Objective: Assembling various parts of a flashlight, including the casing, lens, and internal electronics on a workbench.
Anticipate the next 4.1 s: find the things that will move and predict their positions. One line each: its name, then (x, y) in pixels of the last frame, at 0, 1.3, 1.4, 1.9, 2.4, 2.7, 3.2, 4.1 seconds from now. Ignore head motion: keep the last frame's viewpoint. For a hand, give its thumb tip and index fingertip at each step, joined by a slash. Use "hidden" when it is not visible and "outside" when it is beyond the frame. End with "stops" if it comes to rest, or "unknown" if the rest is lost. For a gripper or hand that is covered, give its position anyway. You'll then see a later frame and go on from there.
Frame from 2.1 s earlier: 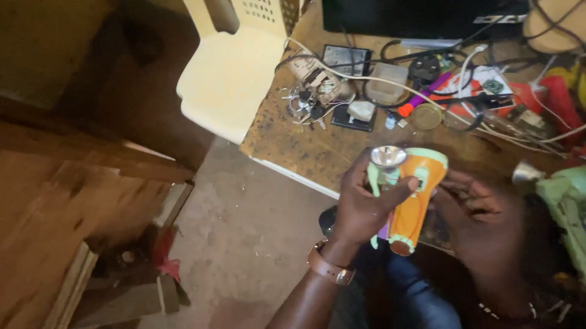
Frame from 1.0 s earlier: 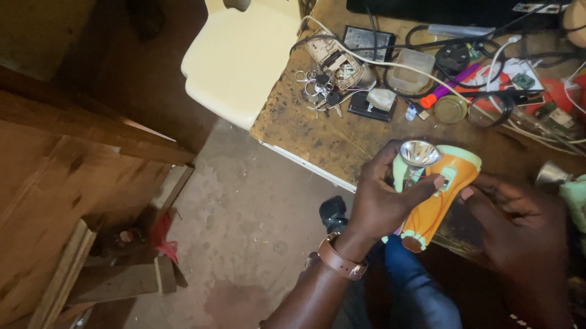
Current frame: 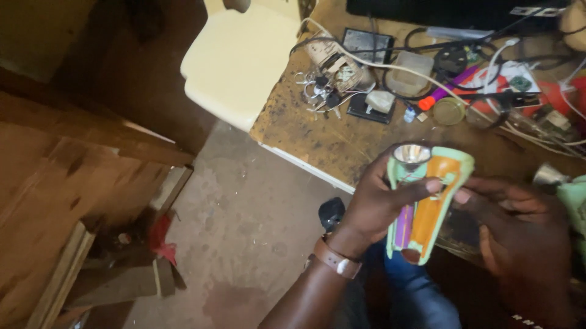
green and orange flashlight: (421, 201) (411, 229) (411, 229) (404, 229) (401, 230) (399, 229) (417, 215) (374, 222)
left hand: (436, 185)/(427, 154) (400, 211)/(413, 185) (401, 210)/(413, 183) (402, 205)/(416, 182) (402, 212)/(411, 189) (404, 212)/(410, 188) (420, 205)/(414, 164) (368, 183)/(370, 162)
right hand: (458, 191)/(465, 184) (457, 223)/(461, 206) (459, 224)/(462, 211) (439, 232)/(446, 218) (441, 226)/(443, 223) (434, 220)/(449, 202) (446, 207)/(461, 198) (425, 234)/(431, 207)

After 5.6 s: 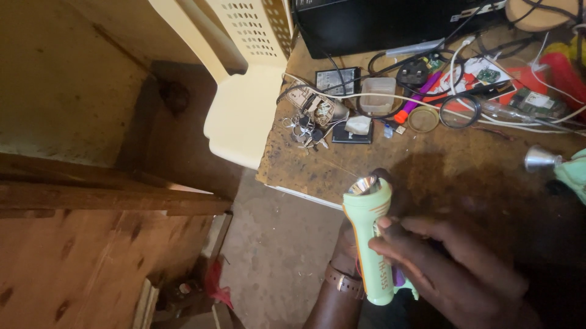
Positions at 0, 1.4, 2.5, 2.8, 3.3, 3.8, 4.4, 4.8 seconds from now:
green and orange flashlight: (374, 239) (393, 207) (393, 200) (395, 202) (395, 202) (381, 219) (378, 219) (380, 205)
left hand: (383, 203)/(389, 183) (398, 190)/(395, 179) (392, 189)/(382, 185) (393, 188)/(384, 188) (386, 184)/(377, 183) (379, 199)/(397, 187) (370, 207)/(391, 186) (372, 176)/(366, 169)
right hand: (380, 248)/(380, 226) (408, 212)/(423, 192) (406, 196)/(417, 183) (410, 193)/(418, 183) (423, 201)/(419, 178) (440, 205)/(415, 188) (412, 220)/(408, 191) (391, 219)/(402, 178)

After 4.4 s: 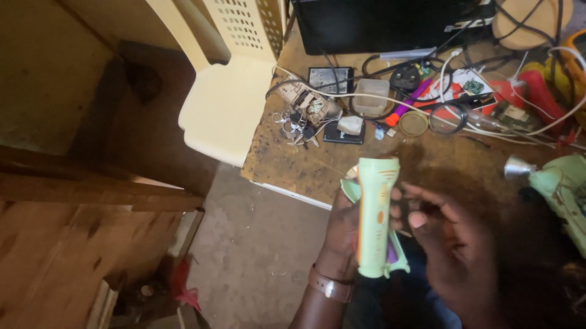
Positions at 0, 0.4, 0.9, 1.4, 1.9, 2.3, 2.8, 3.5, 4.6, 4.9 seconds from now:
green and orange flashlight: (375, 217) (377, 203) (380, 201) (373, 199) (368, 197) (374, 199) (373, 195) (364, 195) (357, 195) (372, 179)
left hand: (370, 203)/(388, 184) (372, 173)/(364, 166) (359, 168)/(368, 157) (362, 171)/(368, 159) (337, 166)/(363, 158) (341, 173)/(368, 162) (336, 168)/(366, 159) (316, 170)/(351, 156) (335, 176)/(337, 158) (367, 178)/(371, 159)
right hand: (413, 218)/(407, 189) (388, 216)/(398, 176) (400, 206)/(403, 170) (396, 198)/(387, 170) (434, 216)/(433, 194) (405, 246)/(418, 203) (397, 230)/(411, 199) (407, 216)/(399, 184) (382, 230)/(387, 195) (398, 214)/(406, 179)

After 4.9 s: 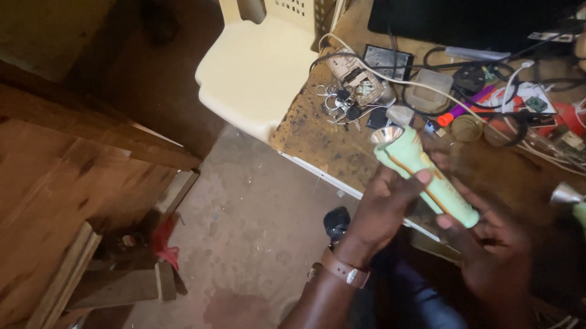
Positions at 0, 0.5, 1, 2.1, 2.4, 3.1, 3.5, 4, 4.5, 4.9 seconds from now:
green and orange flashlight: (424, 177) (430, 177) (414, 171) (424, 185) (426, 186) (416, 176) stops
left hand: (427, 175)/(428, 157) (435, 184)/(403, 196) (406, 162)/(415, 155) (423, 196)/(424, 151) (415, 200)/(416, 144) (413, 192)/(382, 129) (416, 196)/(408, 199) (413, 196)/(405, 188) (413, 194)/(402, 190) (414, 193)/(409, 178)
right hand: (443, 218)/(457, 185) (469, 218)/(463, 184) (444, 219)/(474, 195) (463, 239)/(476, 186) (469, 236)/(482, 187) (477, 214)/(482, 180) (473, 214)/(478, 180) (469, 214)/(477, 181) stops

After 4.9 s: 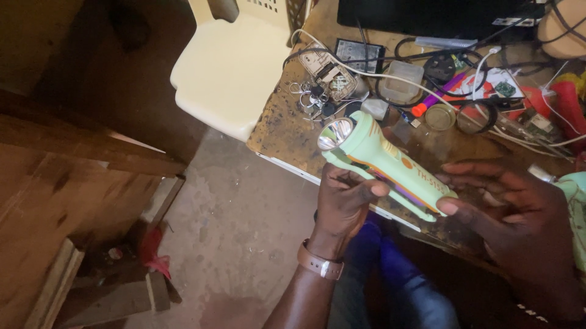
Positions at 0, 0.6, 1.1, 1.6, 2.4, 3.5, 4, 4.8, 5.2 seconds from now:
green and orange flashlight: (387, 167) (385, 167) (380, 160) (374, 165) (421, 214) (433, 225) (449, 214) (416, 200) (418, 201)
left hand: (388, 188)/(384, 172) (390, 187)/(385, 145) (382, 170)/(377, 133) (371, 158)/(375, 139) (441, 241)/(446, 191) (447, 252)/(441, 223) (453, 244)/(462, 206) (417, 177)/(440, 203) (420, 188)/(433, 194)
right hand: (441, 202)/(449, 169) (433, 208)/(448, 167) (400, 214)/(427, 173) (408, 202)/(414, 178) (464, 214)/(443, 178) (444, 278)/(426, 181) (432, 244)/(426, 195) (470, 166)/(438, 139) (430, 184)/(441, 131)

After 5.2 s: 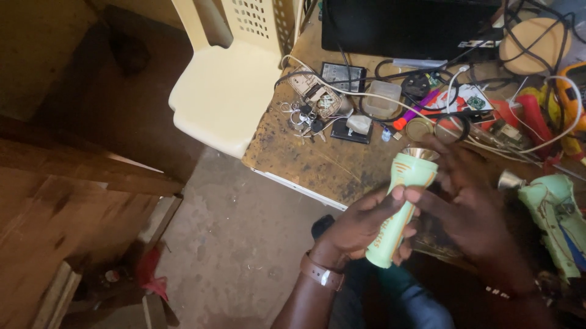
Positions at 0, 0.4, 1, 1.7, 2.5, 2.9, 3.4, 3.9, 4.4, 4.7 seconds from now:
green and orange flashlight: (400, 207) (400, 210) (428, 193) (382, 199) (377, 199) (390, 181) (378, 175) (376, 176) (380, 177) (376, 174)
left hand: (400, 194)/(414, 200) (414, 203)/(416, 212) (363, 166)/(396, 165) (408, 220)/(380, 215) (355, 185)/(351, 185) (383, 179)/(381, 161) (357, 159)/(363, 154) (357, 162)/(363, 157) (377, 167)/(368, 157) (378, 169)/(379, 159)
right hand: (408, 190)/(416, 142) (417, 187)/(434, 139) (463, 162)/(463, 153) (417, 172)/(405, 176) (389, 216)/(395, 187) (397, 196)/(404, 166) (396, 217)/(421, 161) (401, 214)/(427, 165) (401, 202)/(404, 169) (407, 198)/(417, 152)

